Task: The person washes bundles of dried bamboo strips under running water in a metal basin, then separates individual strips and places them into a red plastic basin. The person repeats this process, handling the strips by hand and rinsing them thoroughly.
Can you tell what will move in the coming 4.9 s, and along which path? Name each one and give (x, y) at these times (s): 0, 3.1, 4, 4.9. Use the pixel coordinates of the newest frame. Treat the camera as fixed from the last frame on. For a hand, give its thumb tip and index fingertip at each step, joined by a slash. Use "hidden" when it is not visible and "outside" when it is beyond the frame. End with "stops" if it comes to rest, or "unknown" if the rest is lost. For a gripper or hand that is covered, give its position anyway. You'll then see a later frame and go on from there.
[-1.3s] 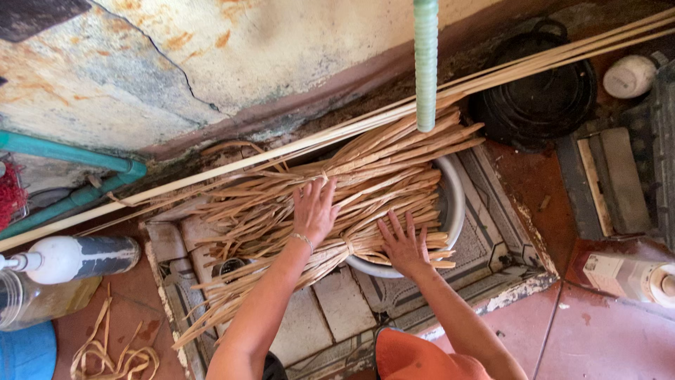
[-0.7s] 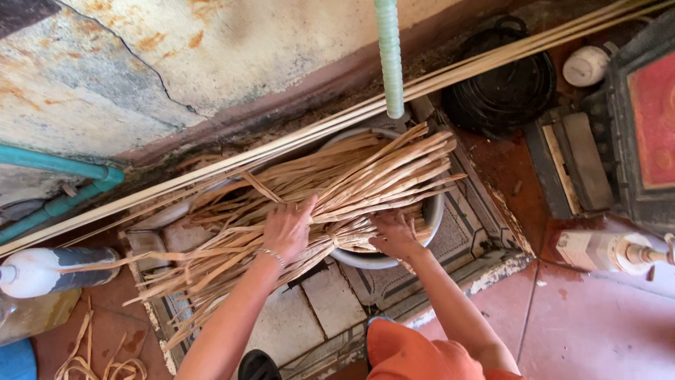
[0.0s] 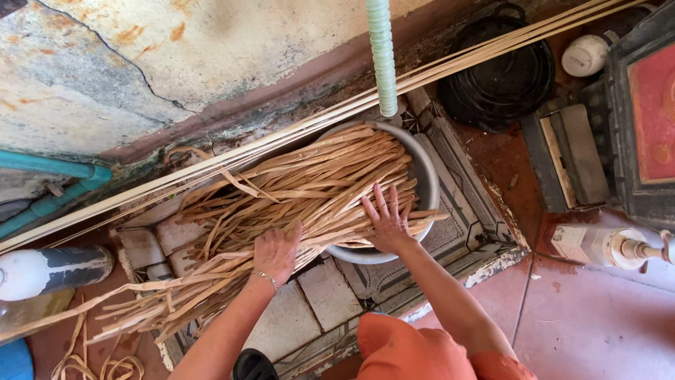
tied bunch of dried strips: (295, 241) (337, 161) (350, 176) (355, 204)
left hand: (289, 252)/(296, 222) (403, 136)/(398, 153) (329, 198)/(323, 160) (320, 217)/(320, 189)
right hand: (359, 239)/(360, 194) outside (372, 121)/(359, 121) (376, 139)/(375, 137)

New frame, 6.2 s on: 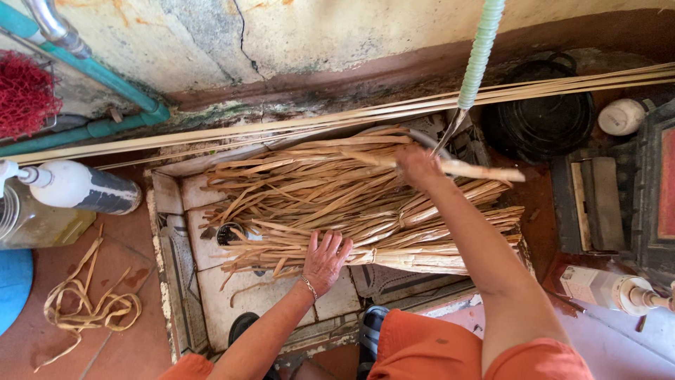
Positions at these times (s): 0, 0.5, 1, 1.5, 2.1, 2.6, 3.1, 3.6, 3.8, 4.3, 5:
tied bunch of dried strips: (380, 243) (366, 196) (376, 156) (446, 197) (427, 206) (422, 208) (434, 226) (422, 225) (418, 228) (422, 237) (406, 195)
left hand: (340, 254)/(348, 237) (357, 203)/(369, 185) (363, 171)/(381, 148) (394, 187)/(383, 170) (408, 164)/(406, 156) (388, 149)/(377, 138) (426, 184)/(419, 168) (394, 157)/(396, 149) (400, 160)/(402, 157) (411, 189)/(399, 158) (371, 116)/(368, 121)
right hand: (404, 166)/(400, 164) (373, 226)/(364, 152) (365, 185)/(367, 117) (428, 202)/(440, 146) (405, 188)/(441, 135) (421, 168)/(420, 164) (412, 144)/(429, 120) (402, 132)/(415, 111) (369, 149)/(415, 105) (391, 113)/(390, 130) (389, 220)/(414, 141)

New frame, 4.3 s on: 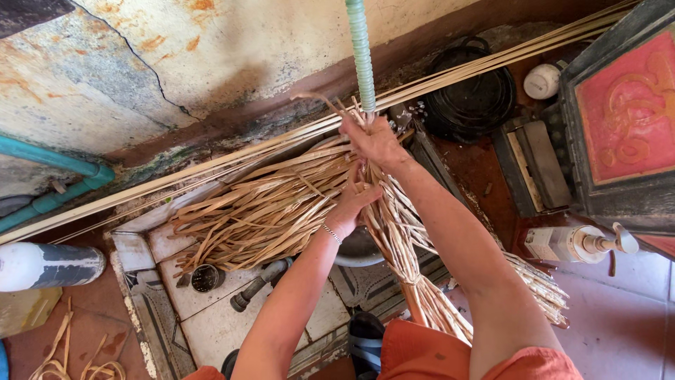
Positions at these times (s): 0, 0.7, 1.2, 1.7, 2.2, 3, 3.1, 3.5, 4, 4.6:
tied bunch of dried strips: (403, 232) (379, 196) (390, 162) (376, 162) (360, 160) (344, 154) (339, 153) (320, 161) (307, 170) (293, 182)
left hand: (382, 189)/(365, 161) (326, 129)/(326, 134) (335, 172)/(302, 164) (378, 224)/(354, 212) (386, 234)/(358, 202) (318, 171)/(319, 171) (312, 170)/(314, 170) (326, 175)/(317, 162) (294, 171)/(305, 164) (314, 179)/(323, 170)
right hand: (344, 122)/(347, 138) (368, 224)/(373, 143) (377, 157)/(376, 135) (372, 123)/(366, 122) (356, 120)/(351, 132) (382, 164)/(378, 128) (380, 166)/(373, 137) (357, 188)/(342, 146) (378, 222)/(363, 159) (353, 202)/(348, 168)

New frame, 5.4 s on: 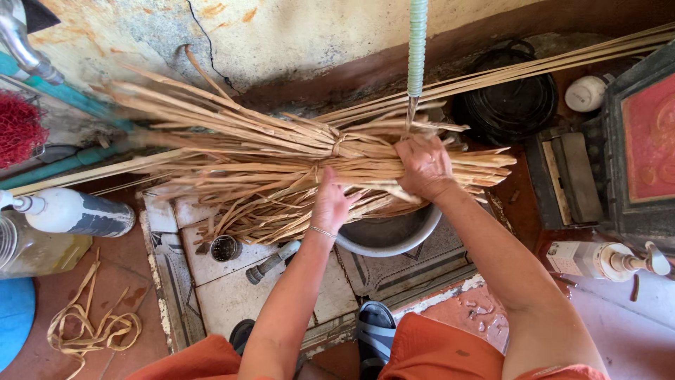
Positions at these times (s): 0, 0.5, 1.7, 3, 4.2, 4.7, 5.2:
tied bunch of dried strips: (316, 164) (315, 170) (336, 161) (390, 166) (408, 175) (328, 189) (134, 278)
left hand: (329, 172)/(339, 163) (338, 171)/(338, 166) (332, 154)/(337, 148) (370, 120)/(355, 117) (436, 205)/(428, 186) (393, 200)/(380, 184) (167, 259)/(144, 258)
right hand: (393, 168)/(401, 157) (375, 216)/(378, 169) (407, 171)/(405, 148) (384, 142)/(387, 127) (435, 104)/(409, 90) (435, 98)/(430, 115) (412, 122)/(416, 128)

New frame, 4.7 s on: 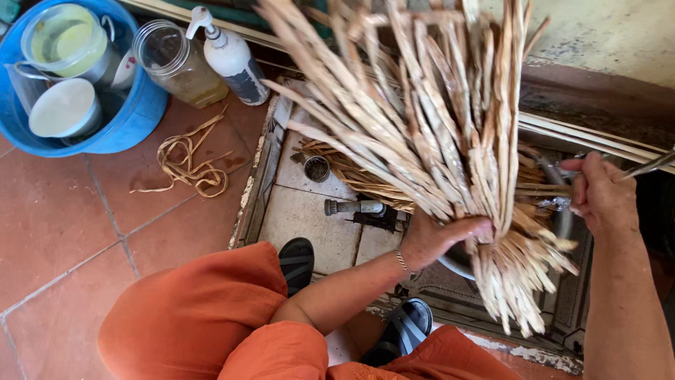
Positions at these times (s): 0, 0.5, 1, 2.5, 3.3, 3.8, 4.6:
tied bunch of dried strips: (459, 179) (236, 143) (207, 163) (225, 138) stops
single dried strip: hidden hidden hidden (430, 218) (440, 240) (433, 225) (500, 231)
left hand: (481, 225)/(477, 203) (259, 143)/(241, 130) (172, 157)/(184, 158) (415, 225)/(414, 233) (418, 265)/(413, 264) (504, 185)/(501, 201) (480, 238)/(464, 251)
right hand: (588, 156)/(566, 169) (538, 163)/(538, 172) (522, 192)/(520, 196) (533, 204)/(534, 203) (487, 191)/(476, 193) (516, 175)/(494, 175) (644, 189)/(624, 191)

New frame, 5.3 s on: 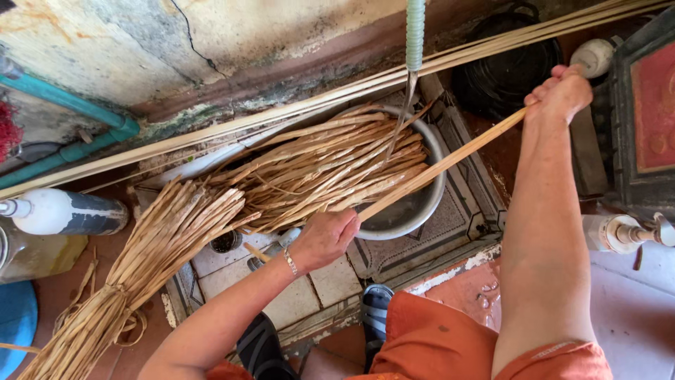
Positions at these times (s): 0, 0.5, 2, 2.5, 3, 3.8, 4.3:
single dried strip: (406, 188) (392, 181) (329, 204) (324, 200) (317, 182) (296, 154) (318, 174)
left hand: (358, 221)/(350, 227) (281, 245)/(274, 246) unknown
right hand: (580, 64)/(558, 66) (580, 79)/(555, 84) (362, 145)/(364, 154) (347, 153)/(348, 148) (358, 151)/(360, 152) outside (445, 317)/(471, 324)

